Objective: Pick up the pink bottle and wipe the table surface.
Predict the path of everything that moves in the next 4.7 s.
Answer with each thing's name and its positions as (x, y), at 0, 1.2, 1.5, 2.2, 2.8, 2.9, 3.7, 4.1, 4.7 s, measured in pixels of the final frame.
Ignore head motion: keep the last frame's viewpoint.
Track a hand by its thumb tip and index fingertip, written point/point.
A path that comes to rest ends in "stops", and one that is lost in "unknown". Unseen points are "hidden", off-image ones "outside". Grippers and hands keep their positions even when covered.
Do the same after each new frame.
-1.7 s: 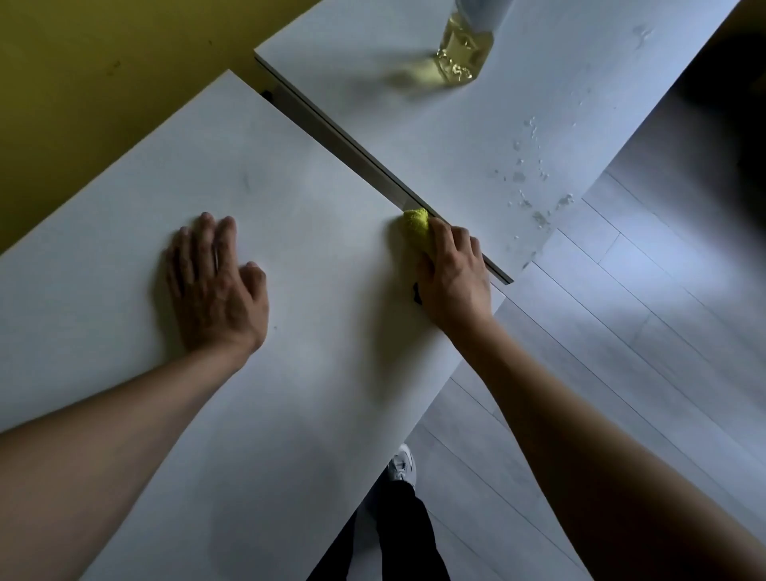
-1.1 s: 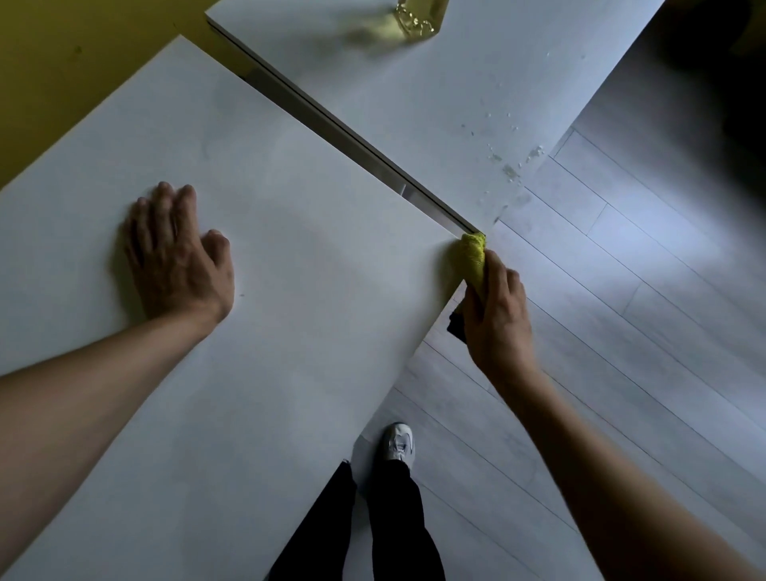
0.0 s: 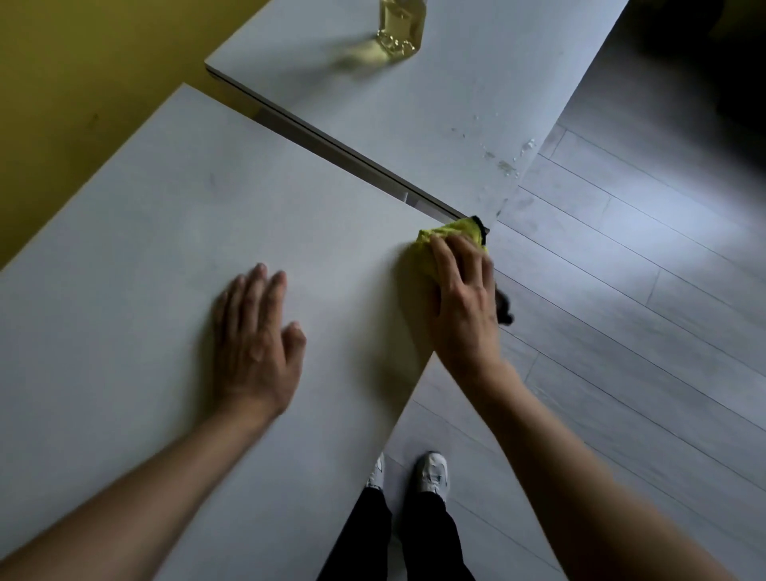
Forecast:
yellow cloth with black trim: (455, 243) (388, 313) (422, 361) (440, 301) (471, 234) (470, 238) (445, 285) (415, 337) (430, 312)
left hand: (290, 322)/(273, 274) (293, 325)/(274, 275) (328, 420)/(324, 366) (331, 409)/(325, 355) (334, 409)/(328, 355) (334, 411)/(328, 356) (332, 413)/(328, 358) (329, 414)/(328, 361) outside/(272, 517)
right hand: (439, 279)/(442, 237) (353, 357)/(366, 310) (398, 384)/(434, 349) (427, 328)/(459, 296) (460, 255)/(493, 232) (460, 258)/(493, 232) (435, 308)/(468, 278) (403, 367)/(438, 330) (407, 331)/(447, 302)

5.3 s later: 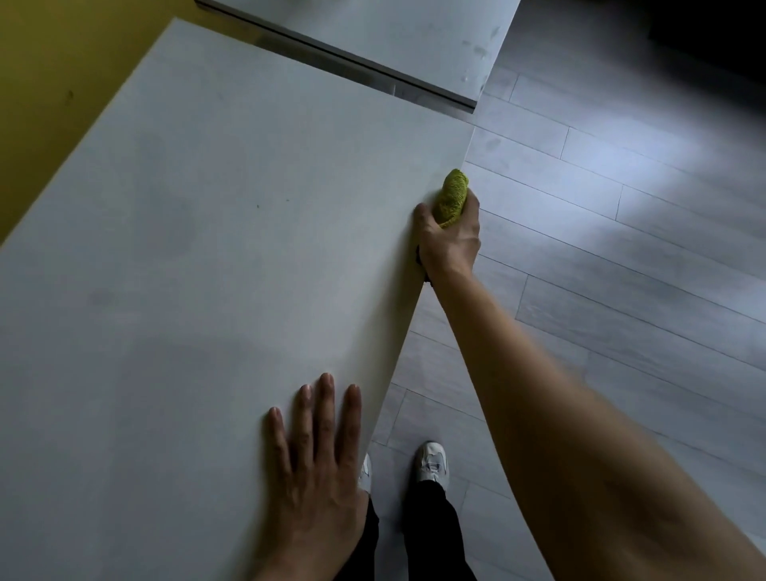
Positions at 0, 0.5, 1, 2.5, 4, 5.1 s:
yellow cloth with black trim: (450, 199) (457, 146) (402, 305) (388, 354) outside outside
left hand: (351, 481)/(340, 397) (323, 475)/(320, 414) (294, 503)/(299, 443) (297, 493)/(303, 432) outside outside
right hand: (427, 205)/(460, 187) (458, 156)/(474, 147) (397, 330)/(423, 292) (379, 382)/(405, 356) outside outside

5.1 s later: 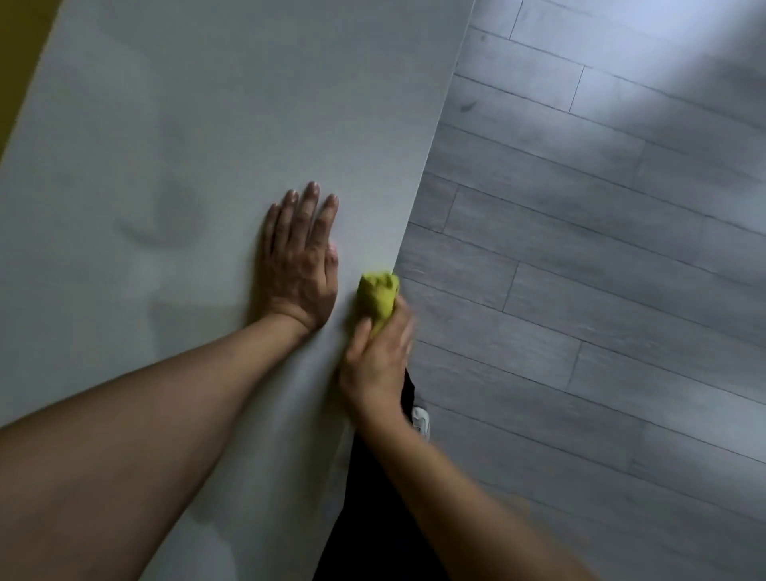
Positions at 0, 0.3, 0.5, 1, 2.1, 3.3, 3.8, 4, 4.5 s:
yellow cloth with black trim: (377, 298) (428, 112) (415, 165) (379, 286) (328, 452) (300, 544) (323, 451) (319, 468) (295, 560)
left hand: (327, 242)/(328, 194) (327, 241)/(327, 192) (327, 240)/(327, 193) (322, 241)/(326, 193) (230, 514)/(230, 462) (220, 539)/(220, 488) (218, 557)/(221, 493) (216, 560)/(218, 492) (212, 553)/(216, 493)
right hand: (366, 315)/(389, 291) (424, 136)/(447, 127) (408, 193)/(429, 178) (369, 312)/(393, 288) (314, 482)/(346, 443) (285, 576)/(319, 539) (312, 473)/(352, 445) (308, 492)/(344, 462) outside/(313, 550)

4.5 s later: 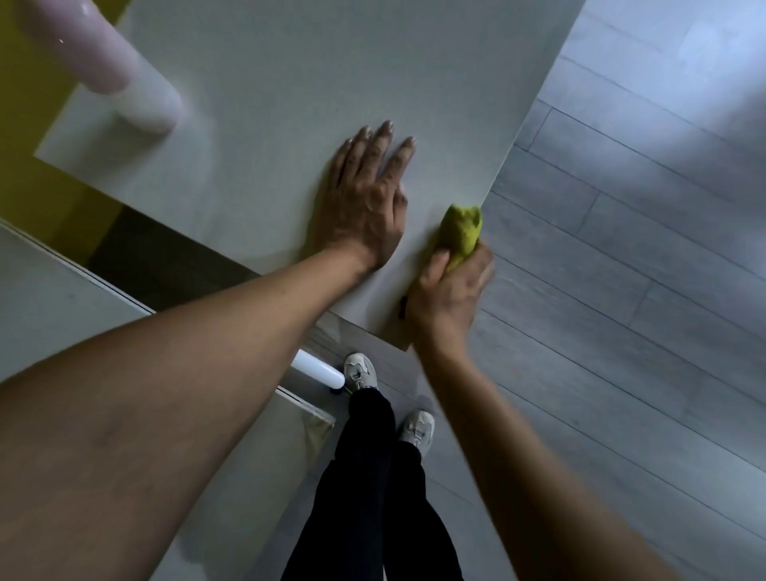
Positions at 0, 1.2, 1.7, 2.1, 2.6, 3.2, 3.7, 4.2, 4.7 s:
yellow cloth with black trim: (460, 232) (519, 108) (465, 220) (480, 173) (338, 83) (325, 258) (337, 273) (285, 267) (358, 322)
left hand: (395, 186)/(403, 139) (393, 184)/(403, 137) (390, 183)/(402, 135) (392, 184)/(396, 135) (381, 209)/(356, 167) (387, 209)/(336, 275) (400, 271)/(358, 310) (411, 198)/(372, 227) (400, 200)/(367, 229)
right hand: (444, 249)/(472, 237) (506, 127)/(538, 125) (453, 236)/(473, 229) (466, 178)/(483, 183) (357, 109)/(338, 60) (341, 219)/(323, 244) (354, 287)/(323, 289) (304, 253)/(275, 282) (350, 323)/(359, 345)

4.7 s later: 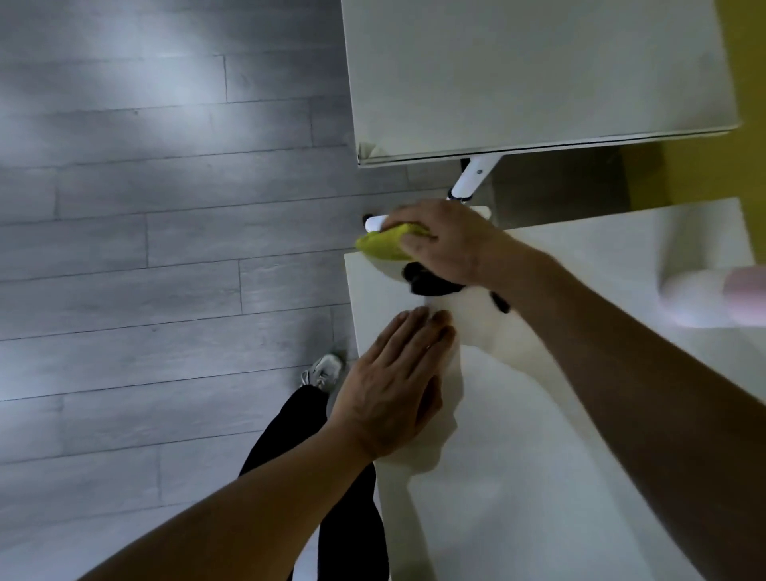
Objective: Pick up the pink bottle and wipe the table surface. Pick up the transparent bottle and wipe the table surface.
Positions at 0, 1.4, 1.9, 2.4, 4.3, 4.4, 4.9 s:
yellow cloth with black trim: (395, 244) (556, 376) (574, 336) (565, 312) (458, 236) (540, 226) (626, 207)
pink and white bottle: (724, 297) (724, 297) outside (753, 421) stops
left hand: (436, 369)/(443, 325) outside outside (464, 314)/(466, 272) (450, 331)/(447, 285) (449, 329)/(449, 284) (597, 307)/(613, 263)
right hand: (401, 237)/(382, 229) (548, 353)/(578, 325) (535, 366)/(568, 321) (546, 334)/(569, 296) (472, 275)/(462, 240) (543, 251)/(534, 211) (647, 202)/(634, 180)

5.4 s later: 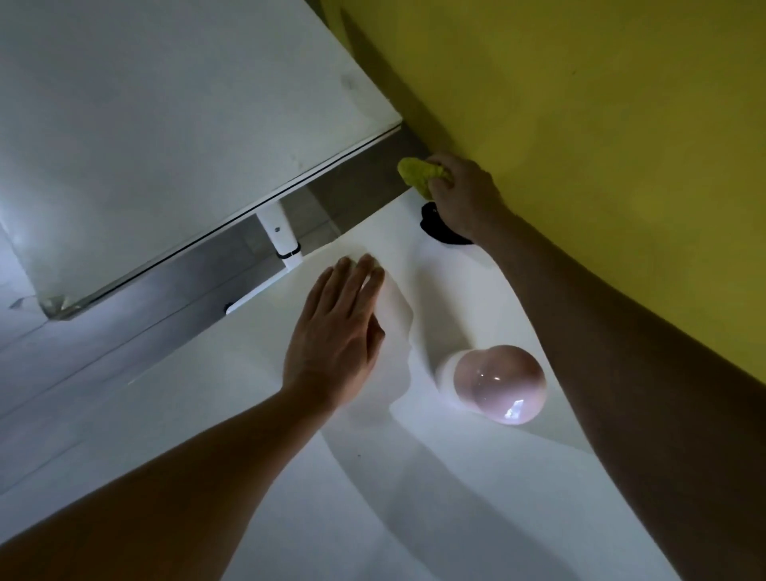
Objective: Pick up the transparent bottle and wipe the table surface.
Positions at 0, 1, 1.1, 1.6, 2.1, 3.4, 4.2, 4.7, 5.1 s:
yellow cloth with black trim: (424, 178) (511, 260) (554, 308) (451, 204) (563, 336) (613, 381) (619, 378) (716, 495) (618, 381)
left hand: (375, 315)/(370, 268) (374, 313)/(371, 264) (374, 316)/(371, 263) (373, 316)/(373, 265) (375, 315)/(372, 264) (552, 546)/(564, 489) (594, 504)/(595, 442) (600, 506)/(602, 447) (595, 502)/(599, 443)
right hand: (433, 175)/(429, 165) (529, 267)/(508, 247) (573, 315)/(548, 291) (469, 209)/(454, 189) (576, 357)/(568, 314) (615, 397)/(619, 360) (629, 389)/(626, 384) (723, 514)/(720, 494) (627, 398)/(621, 367)

